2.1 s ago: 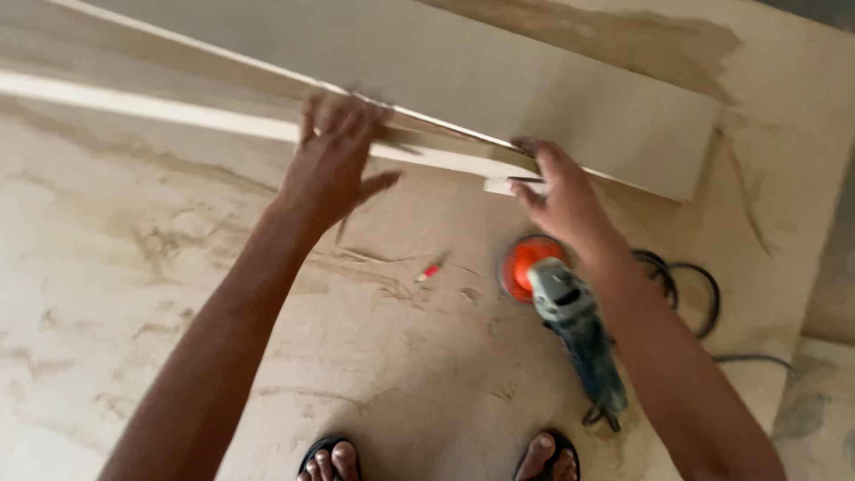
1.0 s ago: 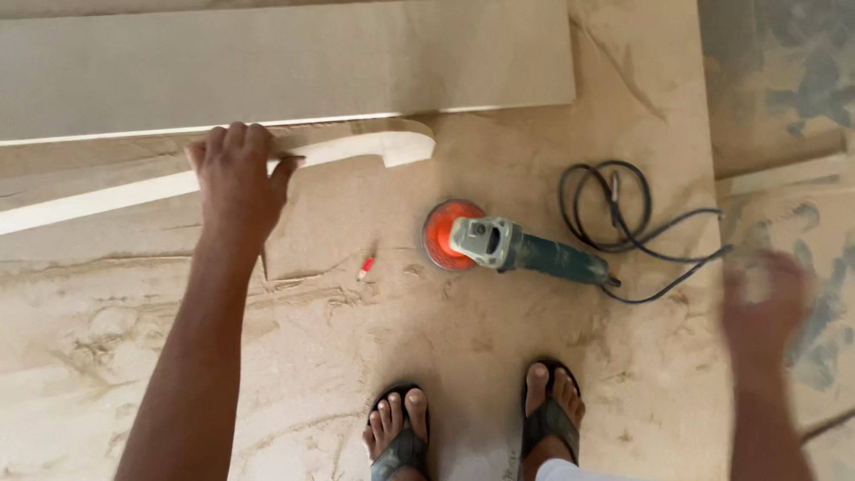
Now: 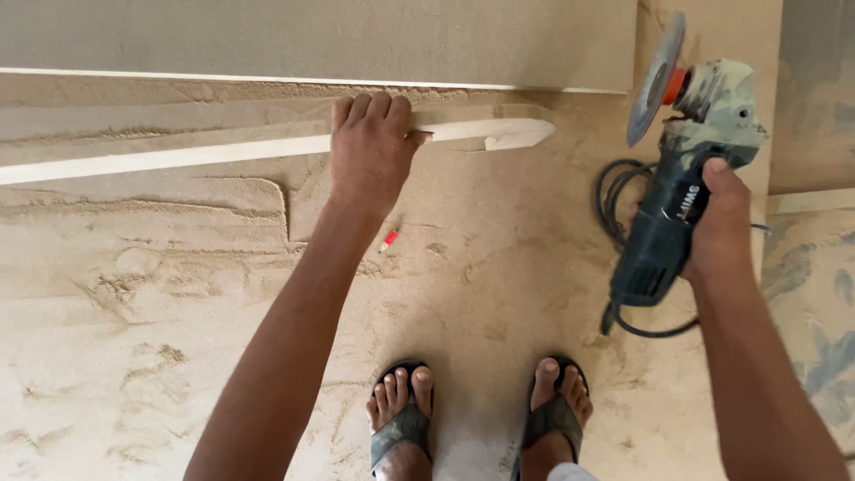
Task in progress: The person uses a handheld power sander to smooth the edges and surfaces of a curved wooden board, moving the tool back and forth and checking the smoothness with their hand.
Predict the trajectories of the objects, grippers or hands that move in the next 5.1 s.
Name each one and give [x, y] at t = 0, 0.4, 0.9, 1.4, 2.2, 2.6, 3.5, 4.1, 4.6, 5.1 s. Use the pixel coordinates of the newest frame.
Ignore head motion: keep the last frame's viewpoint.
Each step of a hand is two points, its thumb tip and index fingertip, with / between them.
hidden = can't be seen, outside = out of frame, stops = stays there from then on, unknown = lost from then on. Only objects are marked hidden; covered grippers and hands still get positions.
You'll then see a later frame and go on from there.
angle grinder sander with orange disc: [684, 174] [664, 195] [696, 154] [590, 108] [605, 100] [634, 98] [651, 97] [656, 99] [635, 105] [634, 99]
long wooden board with curved end: [281, 142] [243, 162] [267, 120] [274, 124] [297, 120] [302, 119] [306, 115] stops
left hand: [425, 138]/[401, 124] [411, 150]/[392, 138] [430, 122]/[410, 105] [432, 124]/[398, 103] [425, 123]/[388, 107] [420, 121]/[385, 104] [419, 120]/[383, 98] [415, 117]/[382, 104] stops
right hand: [714, 158]/[659, 170] [712, 167]/[648, 181] [664, 167]/[678, 122] [576, 152]/[624, 101] [589, 141]/[640, 77] [612, 139]/[656, 79] [624, 134]/[657, 65] [628, 133]/[655, 58] [614, 141]/[629, 63] [607, 132]/[635, 60]

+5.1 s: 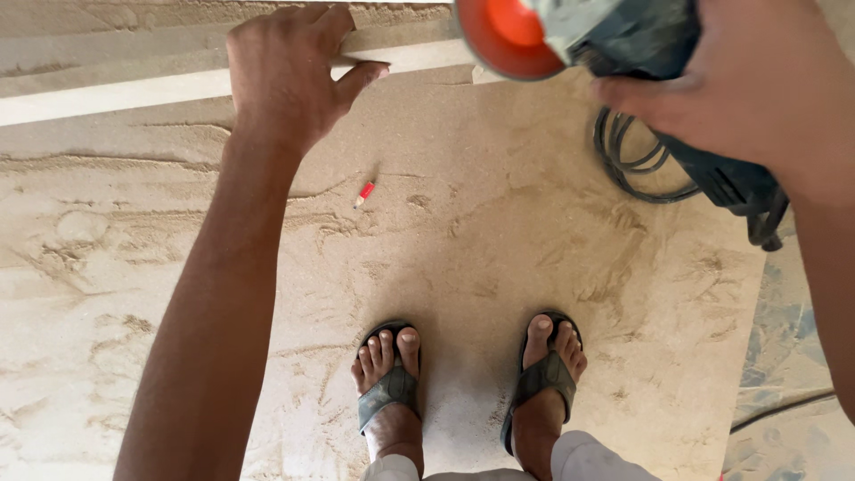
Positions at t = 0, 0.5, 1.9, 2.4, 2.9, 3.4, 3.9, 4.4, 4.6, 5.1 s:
angle grinder sander with orange disc: [641, 51] [664, 94] [688, 75] [670, 71] [645, 73] [679, 107] [643, 64] [646, 111] [645, 117] [642, 90]
long wooden board with curved end: [247, 73] [261, 65] [251, 63] [250, 60] [258, 62] [276, 56] [272, 75] stops
left hand: [376, 73]/[330, 54] [374, 64]/[331, 37] [367, 71]/[331, 49] [370, 67]/[342, 44] [371, 66]/[335, 34] [372, 54]/[335, 39] [427, 71]/[396, 59] [426, 64]/[400, 41] [423, 66]/[394, 40] [418, 61]/[393, 39]
right hand: [606, 94]/outside [623, 104]/[656, 60] [629, 82]/[661, 51] [609, 87]/[646, 48] [597, 88]/[643, 49] [635, 95]/[662, 57] [603, 106]/[644, 1] [606, 131]/[629, 86] [614, 123]/[635, 88] [608, 122]/[650, 49]

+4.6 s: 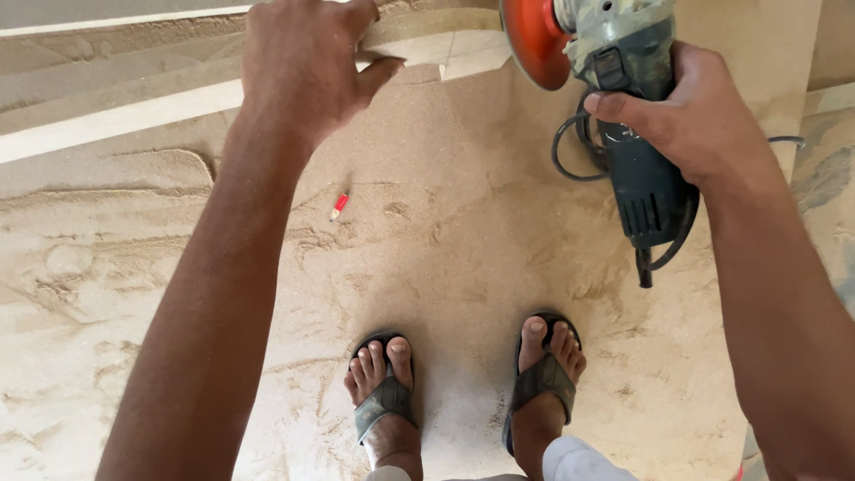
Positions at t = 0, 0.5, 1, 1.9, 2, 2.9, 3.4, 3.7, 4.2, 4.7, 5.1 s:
angle grinder sander with orange disc: [625, 100] [614, 73] [678, 81] [594, 98] [598, 104] [585, 111] [610, 108] [593, 104] [592, 104] [566, 113] [565, 103]
long wooden board with curved end: [240, 87] [242, 84] [250, 71] [160, 101] [163, 95] [176, 79] [181, 111] [173, 100] [147, 102] [103, 101] [62, 94]
left hand: [396, 65]/[364, 42] [391, 60]/[363, 40] [403, 58]/[386, 31] [337, 91]/[314, 58] [329, 86]/[307, 58] [318, 83]/[281, 22] [346, 93]/[335, 86] [374, 77]/[370, 64] [384, 74]/[383, 55] [383, 65]/[373, 55] [375, 62]/[361, 41]
right hand: [593, 109]/[614, 71] [583, 109]/[619, 30] [653, 74]/[662, 53] [565, 140]/[583, 78] [569, 141]/[585, 94] [558, 146]/[571, 107] [588, 120]/[595, 94] [564, 115]/[574, 94] [565, 112]/[564, 85] [544, 130]/[556, 108] [534, 129]/[550, 90]

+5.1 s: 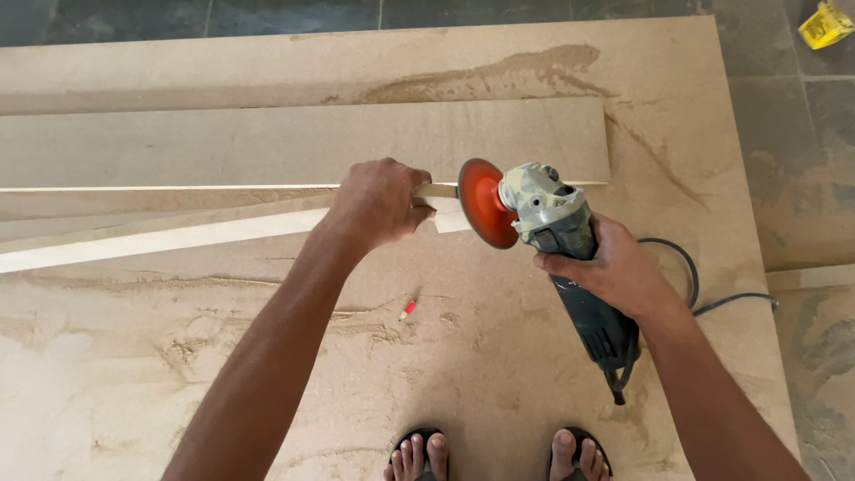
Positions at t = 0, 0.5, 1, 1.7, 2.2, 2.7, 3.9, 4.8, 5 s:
angle grinder sander with orange disc: [561, 247] [575, 255] [560, 247] [561, 246] [550, 268] [560, 254] [559, 270] [566, 282] [569, 285]
long wooden board with curved end: [247, 223] [253, 209] [261, 209] [260, 210] [252, 199] [258, 203] [274, 197] [286, 201] [294, 197]
left hand: [429, 215]/[422, 203] [418, 205]/[414, 186] [416, 207]/[412, 187] [409, 202]/[404, 183] [409, 195]/[401, 175] stops
right hand: [538, 262]/[551, 238] [556, 263]/[563, 250] [541, 262]/[547, 242] [544, 263]/[549, 246] [535, 274]/[539, 259] [539, 266]/[544, 252] [545, 283]/[545, 263] [548, 292]/[549, 272] [554, 290]/[551, 274]

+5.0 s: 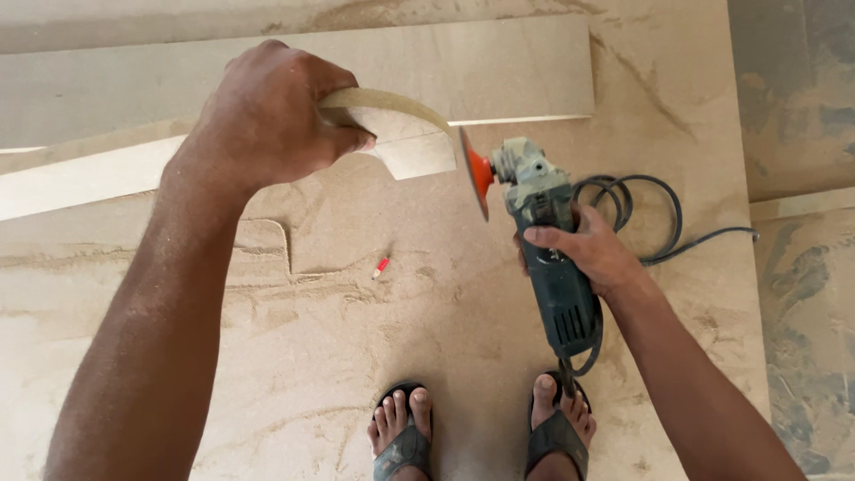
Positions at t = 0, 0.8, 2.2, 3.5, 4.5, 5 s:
angle grinder sander with orange disc: [545, 230] [548, 221] [490, 197] [466, 217] [463, 227] [466, 228]
long wooden board with curved end: [220, 147] [233, 153] [145, 219] [178, 204] [184, 203] [195, 204]
left hand: [364, 142]/[355, 113] [366, 146]/[361, 117] [324, 193]/[308, 185] [313, 201]/[308, 178] stops
right hand: [529, 236]/[526, 220] [541, 218]/[526, 210] [480, 211]/[478, 195] [460, 248]/[456, 221] [449, 260]/[448, 228] [455, 257]/[452, 230]

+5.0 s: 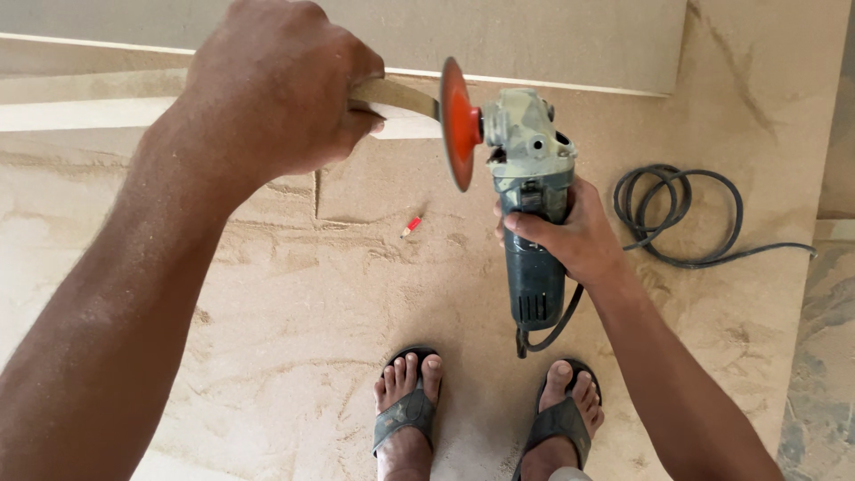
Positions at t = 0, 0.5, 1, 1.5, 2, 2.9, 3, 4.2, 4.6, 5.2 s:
angle grinder sander with orange disc: [529, 191] [526, 192] [521, 192] [516, 194] [517, 193] [615, 202] [623, 205] [615, 225] [620, 208] [614, 185]
long wooden board with curved end: [220, 100] [224, 95] [231, 95] [227, 91] [233, 94] [250, 105] [255, 117] [278, 133] [282, 123] [293, 108]
left hand: [362, 131]/[363, 91] [364, 130]/[365, 89] [365, 124]/[372, 89] [361, 118]/[370, 86] [359, 118]/[360, 88] [430, 132]/[429, 110] [432, 150]/[435, 130] [471, 201]/[413, 193] [452, 195]/[446, 212] [466, 178]/[467, 192]
right hand: [511, 223]/[509, 189] [507, 222]/[506, 191] [501, 220]/[501, 192] [495, 228]/[499, 197] [499, 226]/[503, 193] [588, 218]/[609, 188] [601, 222]/[621, 192] [603, 233]/[603, 210] [631, 168]/[596, 196] [605, 178]/[591, 180]

